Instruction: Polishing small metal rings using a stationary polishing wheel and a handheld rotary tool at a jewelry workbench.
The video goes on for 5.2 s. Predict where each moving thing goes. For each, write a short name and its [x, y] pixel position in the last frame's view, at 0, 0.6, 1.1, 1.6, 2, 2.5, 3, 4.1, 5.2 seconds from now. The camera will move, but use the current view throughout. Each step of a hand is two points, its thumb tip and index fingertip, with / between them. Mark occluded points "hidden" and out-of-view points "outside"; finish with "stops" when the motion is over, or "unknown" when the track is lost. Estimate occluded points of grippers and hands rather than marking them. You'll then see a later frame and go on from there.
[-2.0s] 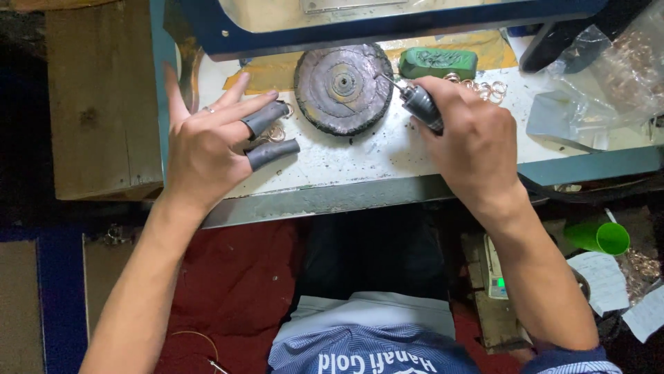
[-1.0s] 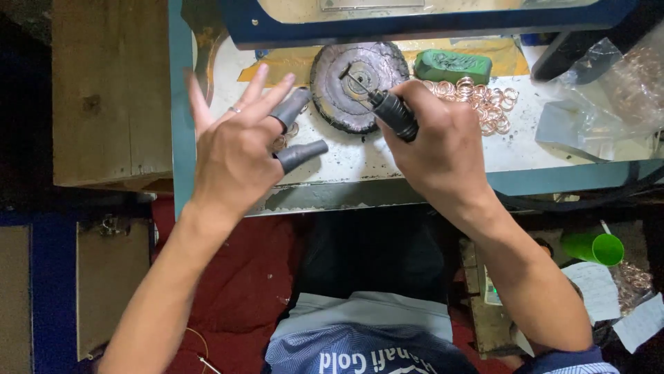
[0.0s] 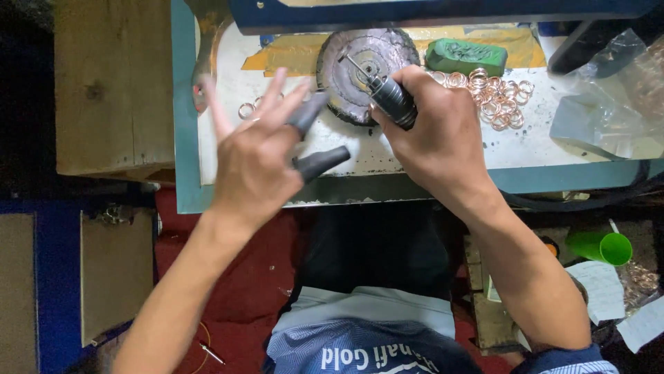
handheld rotary tool: [393, 101] [392, 105] [510, 90] [506, 90] [452, 143] [415, 138] [415, 135] [419, 136] [421, 136]
left hand: [347, 156]/[328, 112] [335, 122]/[352, 130] [324, 118]/[340, 144] [328, 120]/[335, 145] [334, 117]/[349, 130] [337, 122]/[373, 119] [350, 119]/[375, 117] [328, 114]/[335, 137] [363, 125]/[376, 119]
right hand: [373, 113]/[389, 89] [374, 118]/[392, 93] [496, 88]/[517, 67] [494, 91]/[514, 66] [429, 151]/[435, 117] [401, 145]/[411, 117] [402, 145]/[409, 116] [408, 145]/[410, 116] [404, 140]/[407, 114]

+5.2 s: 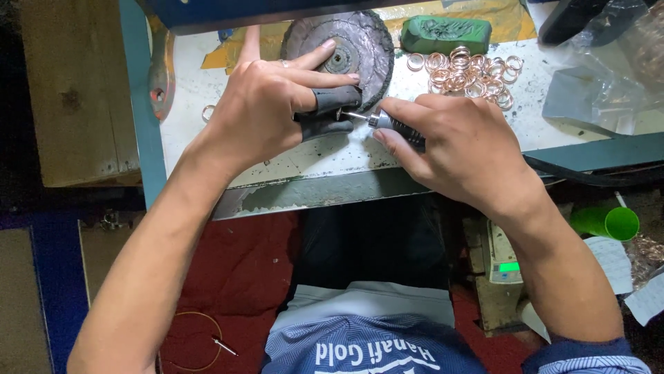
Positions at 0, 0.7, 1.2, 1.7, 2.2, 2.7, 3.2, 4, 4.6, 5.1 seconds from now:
handheld rotary tool: [398, 128] [399, 129] [401, 128] [400, 128] [400, 129] [403, 128] [409, 137] [446, 134] [442, 137] [446, 141]
left hand: [334, 120]/[346, 113] [327, 112]/[347, 115] [329, 115]/[338, 122] [322, 113]/[331, 125] [317, 110]/[338, 121] [312, 110]/[323, 134] [289, 111]/[309, 138] [281, 111]/[288, 144] [275, 172]/[243, 144] [315, 164]/[252, 90]
right hand: [379, 134]/[382, 104] [381, 137]/[380, 109] [384, 135]/[381, 106] [383, 132]/[382, 104] [382, 136]/[380, 107] [384, 134]/[383, 105] [390, 146]/[395, 112] [429, 140]/[437, 108] [426, 140]/[435, 108] [435, 150]/[442, 98]

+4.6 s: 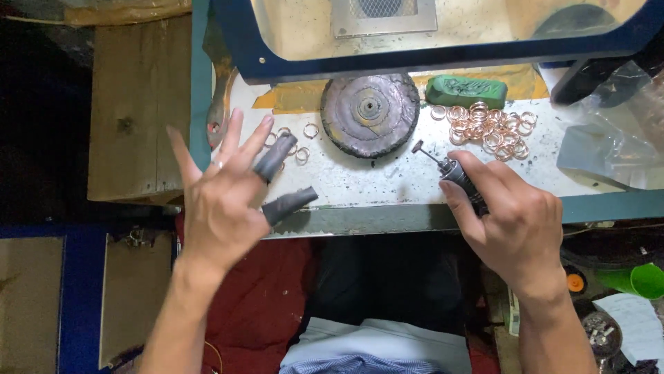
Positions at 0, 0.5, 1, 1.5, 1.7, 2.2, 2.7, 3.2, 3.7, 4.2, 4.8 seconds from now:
handheld rotary tool: [461, 181] [464, 185] [477, 123] [469, 111] [468, 113] [394, 132] [387, 138] [393, 151] [511, 137] [511, 125] [502, 134]
left hand: [311, 201]/[282, 175] [345, 197]/[300, 132] [342, 194]/[297, 136] [282, 196]/[292, 193] [295, 187]/[291, 193] [314, 190]/[328, 186] [330, 163]/[344, 169] [340, 167]/[352, 175] [331, 162]/[342, 185] [330, 164]/[338, 188] [327, 156]/[345, 178]
right hand: [445, 182]/[454, 155] [454, 192]/[461, 147] [465, 138]/[478, 86] [457, 127]/[470, 83] [456, 127]/[471, 83] [374, 147]/[382, 116] [364, 152]/[373, 111] [370, 162]/[382, 100] [494, 139]/[513, 113] [497, 127]/[521, 100] [485, 138]/[504, 104]

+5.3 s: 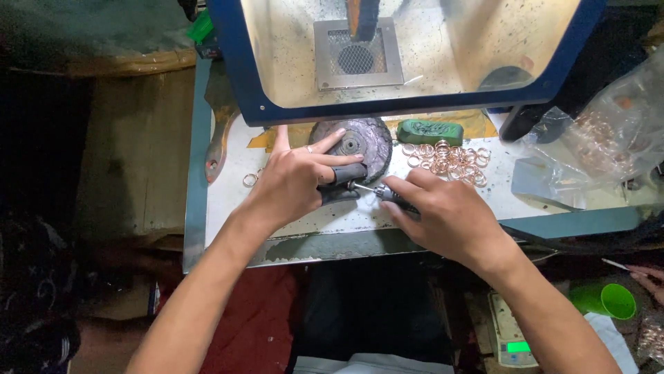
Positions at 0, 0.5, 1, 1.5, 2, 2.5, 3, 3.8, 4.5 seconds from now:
left hand: [320, 183]/[343, 190] [316, 179]/[330, 198] [328, 176]/[342, 180] [327, 179]/[346, 180] [336, 185]/[347, 183] [337, 184]/[347, 186] [345, 189]/[349, 185] stops
right hand: [386, 209]/[386, 182] [382, 204]/[383, 181] [389, 203]/[375, 177] [389, 200]/[376, 176] [388, 196]/[376, 176] [385, 199]/[377, 176] [384, 199]/[376, 180] [383, 193]/[380, 177] [385, 199]/[376, 176]

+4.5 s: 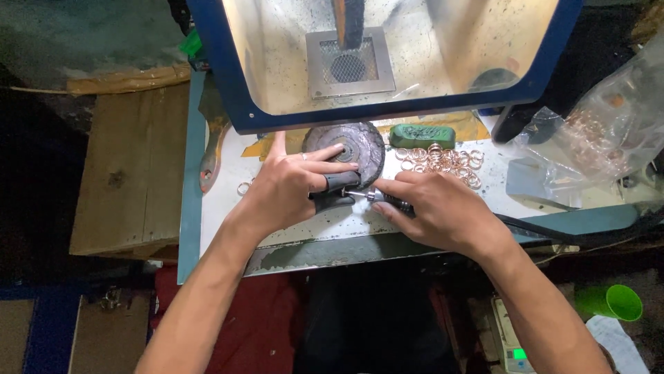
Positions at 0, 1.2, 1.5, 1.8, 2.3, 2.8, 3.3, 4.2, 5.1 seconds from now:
handheld rotary tool: [392, 202] [390, 200] [390, 199] [391, 202] [390, 201] [436, 202] [457, 183] [400, 158] [366, 168]
left hand: [335, 193]/[340, 193] [320, 188]/[337, 193] [320, 187]/[337, 194] [330, 190]/[340, 192] [332, 190]/[340, 192] [306, 188]/[313, 213] [259, 177]/[265, 204] [288, 151]/[273, 188] [304, 193]/[308, 200]
right hand: [378, 204]/[369, 182] [381, 203]/[370, 181] [381, 200]/[370, 179] [382, 205]/[368, 184] [380, 205]/[368, 181] [420, 212]/[425, 175] [445, 195]/[451, 149] [397, 174]/[405, 144] [352, 178]/[359, 158]

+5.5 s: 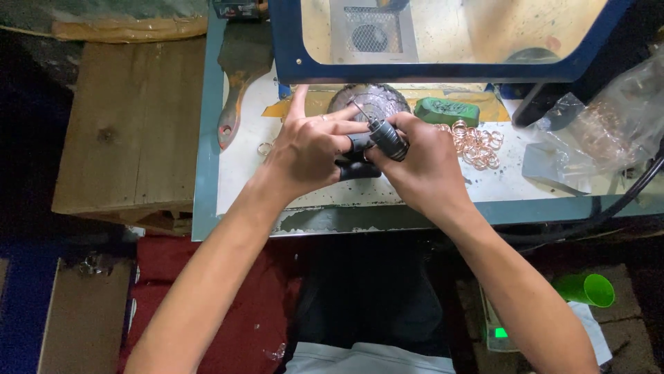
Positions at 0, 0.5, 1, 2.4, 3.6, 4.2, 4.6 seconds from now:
handheld rotary tool: [388, 139] [398, 149] [494, 140] [413, 176] stops
left hand: [341, 152]/[348, 161] [362, 160]/[358, 157] [368, 163]/[364, 157] [357, 164]/[377, 154] [361, 161]/[378, 155] [362, 163]/[375, 156] [367, 160]/[377, 155]
right hand: [368, 152]/[381, 130] [376, 160]/[392, 133] [487, 135]/[497, 126] [400, 182]/[405, 157] stops

